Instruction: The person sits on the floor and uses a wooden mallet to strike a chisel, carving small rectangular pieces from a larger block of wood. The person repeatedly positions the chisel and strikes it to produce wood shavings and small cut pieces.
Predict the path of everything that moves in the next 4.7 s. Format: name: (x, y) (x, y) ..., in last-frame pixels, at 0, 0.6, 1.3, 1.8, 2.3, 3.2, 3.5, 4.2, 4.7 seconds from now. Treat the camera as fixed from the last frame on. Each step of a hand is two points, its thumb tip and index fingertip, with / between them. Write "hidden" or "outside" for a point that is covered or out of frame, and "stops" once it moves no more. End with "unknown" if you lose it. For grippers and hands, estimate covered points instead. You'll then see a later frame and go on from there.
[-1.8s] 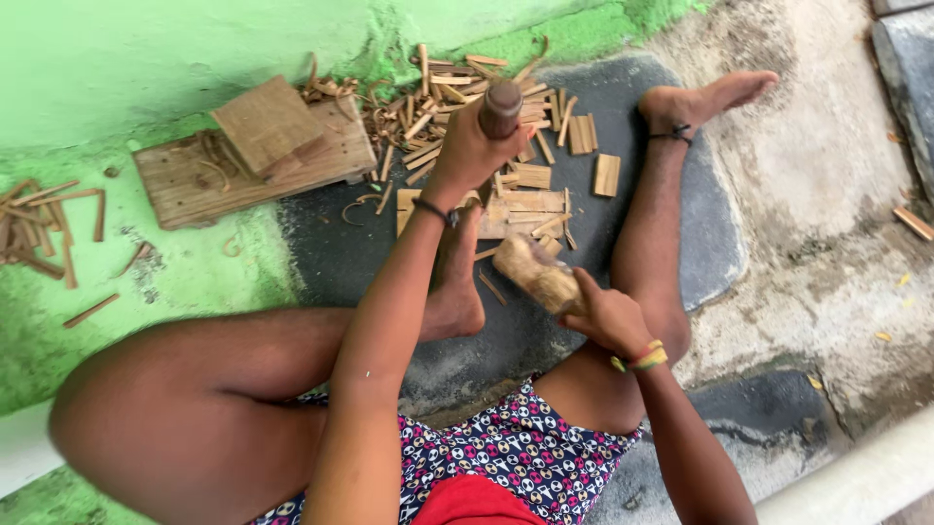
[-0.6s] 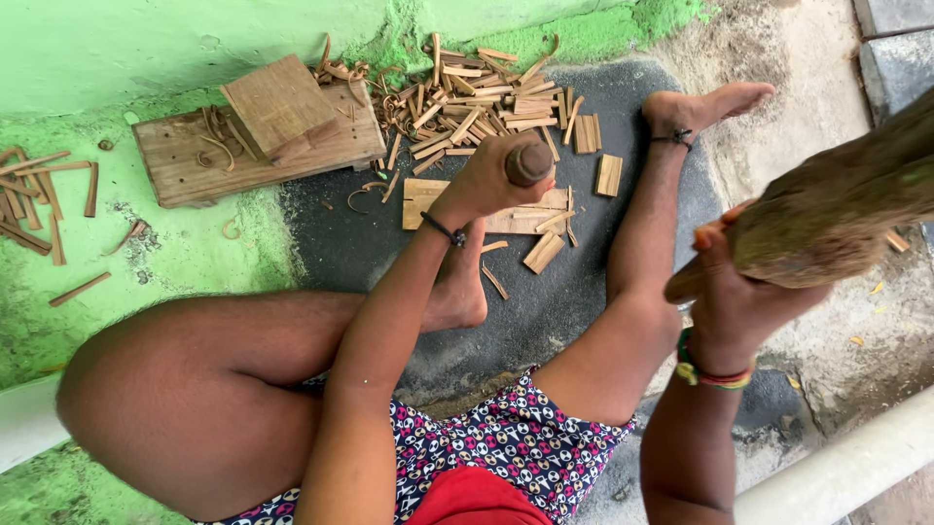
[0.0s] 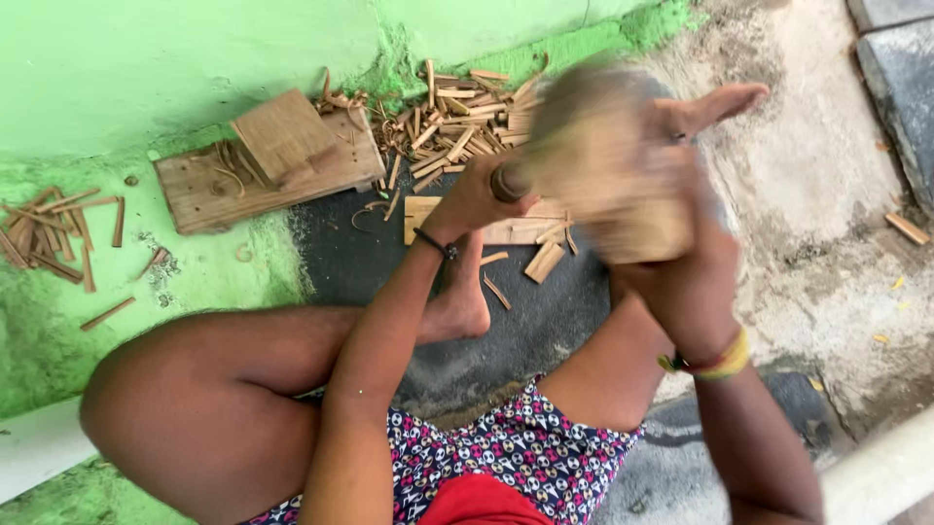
wooden-handled chisel: (506, 184) (509, 193) (515, 175) (443, 220) (391, 204) (315, 184) (337, 171) (428, 194) (441, 194)
wooden mallet: hidden (711, 209) (686, 406) (657, 417) (635, 419) stops
small rectangular wood piece: (544, 261) (544, 261) (544, 261) (544, 261) (544, 261) (563, 234) (503, 222) (465, 215) (475, 213)
left hand: (528, 198)/(518, 177) (530, 207)/(522, 195) (559, 196)/(547, 189) (511, 219)/(488, 210) (446, 193)/(424, 190) (362, 158)/(341, 162) (381, 150)/(362, 154) (464, 184)/(450, 178) (477, 185)/(463, 176)
right hand: (607, 242)/(665, 153) (623, 284)/(684, 205) (640, 407)/(663, 399) (637, 374)/(661, 365) (552, 228)/(587, 217) (571, 230)/(580, 224) (515, 226)/(523, 214) (469, 226)/(468, 214) (474, 224)/(468, 210)

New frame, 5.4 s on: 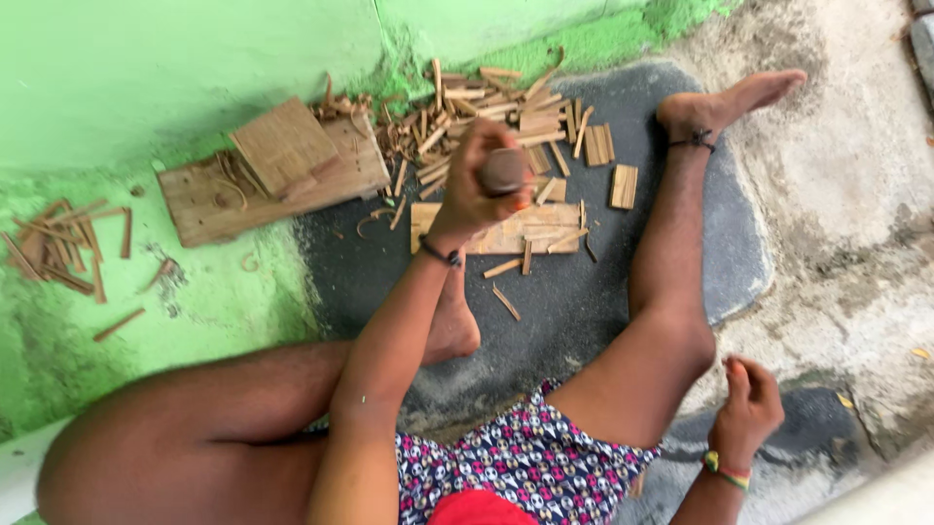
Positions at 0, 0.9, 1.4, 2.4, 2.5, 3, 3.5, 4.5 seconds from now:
wooden-handled chisel: (502, 174) (523, 189) (524, 179) (520, 182) (518, 177) (522, 193) stops
wooden mallet: (639, 480) hidden hidden (869, 441) (850, 421) outside (521, 251) (578, 232)
left hand: (526, 199)/(509, 150) (537, 215)/(516, 171) (541, 209)/(522, 169) (548, 211)/(540, 177) (544, 203)/(532, 170) (547, 216)/(534, 184) (543, 223)/(536, 185) (532, 223)/(527, 199)
right hand: (740, 368)/(738, 360) (659, 425)/(662, 407) (664, 429)/(663, 416) (822, 398)/(855, 392) (783, 375)/(818, 365) (845, 297)/(905, 291) (653, 258)/(676, 223) (646, 261)/(686, 234)

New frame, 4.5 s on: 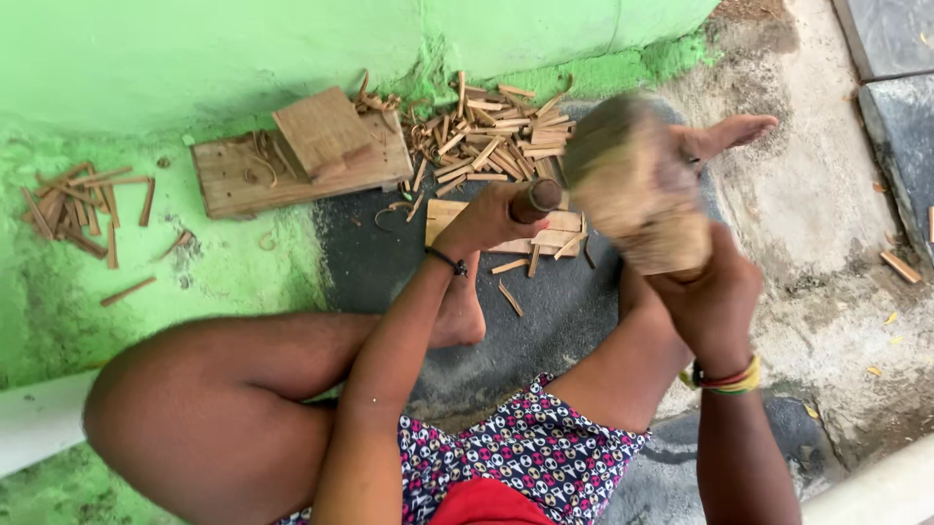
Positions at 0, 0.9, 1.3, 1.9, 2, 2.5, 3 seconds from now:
wooden mallet: (639, 193) (877, 263) (587, 217) (842, 234) (772, 202) (775, 193) (575, 213)
right hand: (650, 263)/(687, 240) (857, 236)/(897, 228) (628, 264)/(653, 230) (792, 204)/(797, 213) (684, 229)/(702, 222) (687, 259)/(726, 246) (616, 263)/(640, 235)

